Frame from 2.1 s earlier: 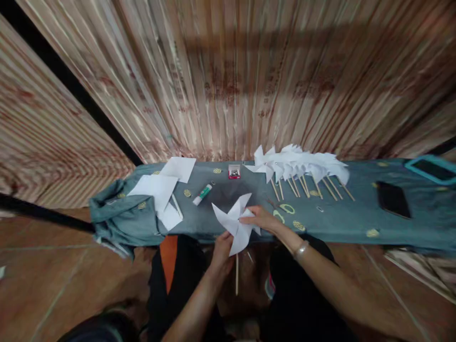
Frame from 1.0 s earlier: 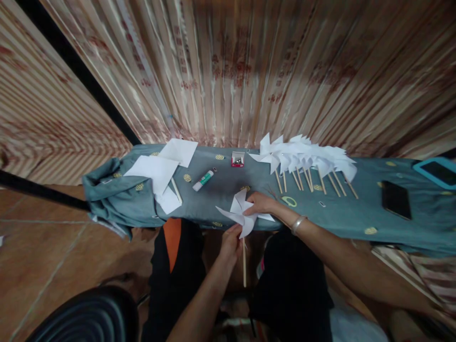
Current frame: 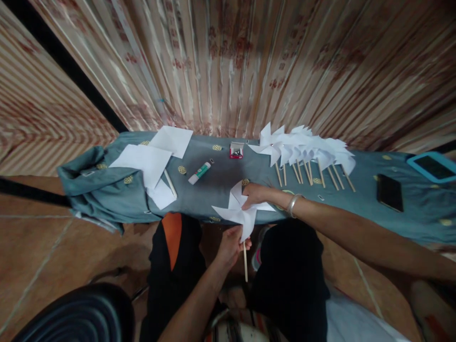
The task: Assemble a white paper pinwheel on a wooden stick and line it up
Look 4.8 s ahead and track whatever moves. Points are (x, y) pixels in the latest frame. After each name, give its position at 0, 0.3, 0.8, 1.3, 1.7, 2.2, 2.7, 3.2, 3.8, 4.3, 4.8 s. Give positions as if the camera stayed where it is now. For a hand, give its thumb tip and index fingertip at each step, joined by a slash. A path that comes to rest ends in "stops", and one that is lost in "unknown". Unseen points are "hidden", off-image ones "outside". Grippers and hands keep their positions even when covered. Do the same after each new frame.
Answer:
white paper pinwheel on wooden stick: (243, 210) (243, 209) (242, 209) (240, 209) (241, 210) (240, 203) (242, 144) (239, 145) (248, 138) (267, 152) (261, 146)
left hand: (248, 225)/(248, 235) (248, 224)/(248, 234) (248, 223)/(251, 236) (247, 223)/(248, 236) (243, 224)/(243, 237) (244, 221)/(244, 227) (246, 162)/(245, 167) (243, 158)/(242, 167) (248, 169)/(246, 167) (255, 181)/(254, 178) (252, 176)/(250, 173)
right hand: (244, 210)/(247, 207) (244, 209)/(246, 207) (244, 209)/(246, 207) (244, 209)/(246, 207) (244, 210)/(247, 207) (242, 191)/(244, 194) (276, 153)/(269, 153) (234, 185)/(239, 195) (243, 176)/(242, 182) (291, 151)/(286, 149) (279, 154)/(275, 159)

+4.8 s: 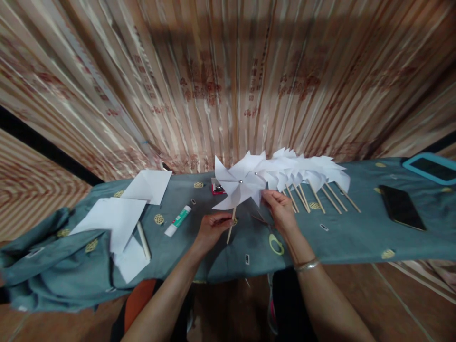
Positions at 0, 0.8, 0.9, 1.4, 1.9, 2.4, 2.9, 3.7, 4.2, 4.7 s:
right hand: (262, 191)/(260, 195) (244, 202)/(244, 210) (241, 205)/(241, 212) (280, 190)/(277, 193) (262, 195)/(262, 198) (248, 203)/(248, 209) (239, 212)/(237, 216) (261, 195)/(261, 196) (252, 203)/(253, 206) (244, 208)/(245, 210)

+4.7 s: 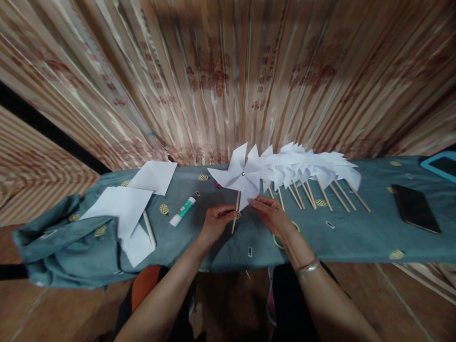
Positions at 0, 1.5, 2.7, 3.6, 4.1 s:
right hand: (250, 201)/(250, 203) (275, 186)/(273, 188) (250, 198)/(248, 204) (264, 190)/(264, 192) (247, 199)/(249, 203)

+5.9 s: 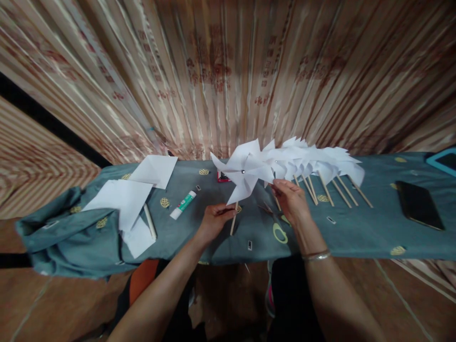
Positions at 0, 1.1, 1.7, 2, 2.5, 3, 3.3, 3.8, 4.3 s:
white paper pinwheel on wooden stick: (243, 174) (233, 170) (234, 170) (237, 170) (237, 171) (241, 173) (239, 171) (254, 162) (249, 166)
right hand: (273, 181)/(275, 182) (254, 192)/(256, 194) (244, 199)/(245, 201) (239, 201)/(240, 205) (241, 201)/(240, 201) (237, 205)/(236, 205) (237, 203)/(240, 203) (249, 188)/(254, 196) (253, 184)/(252, 190)

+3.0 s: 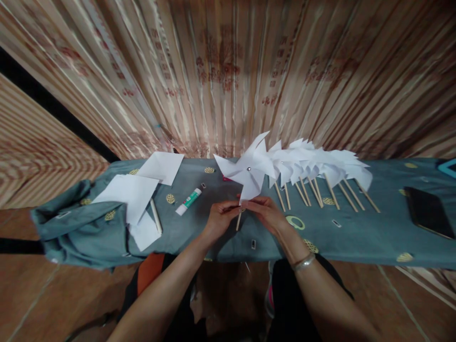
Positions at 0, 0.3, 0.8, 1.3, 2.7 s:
white paper pinwheel on wooden stick: (249, 171) (246, 169) (261, 161) (256, 166) (256, 167)
left hand: (245, 209)/(245, 204) (246, 209)/(245, 204) (246, 211)/(243, 201) (245, 215)/(244, 206) (243, 226)/(250, 219)
right hand: (243, 203)/(242, 203) (243, 201)/(246, 201) (255, 187)/(260, 195) (258, 184)/(257, 189) (269, 200)/(266, 204)

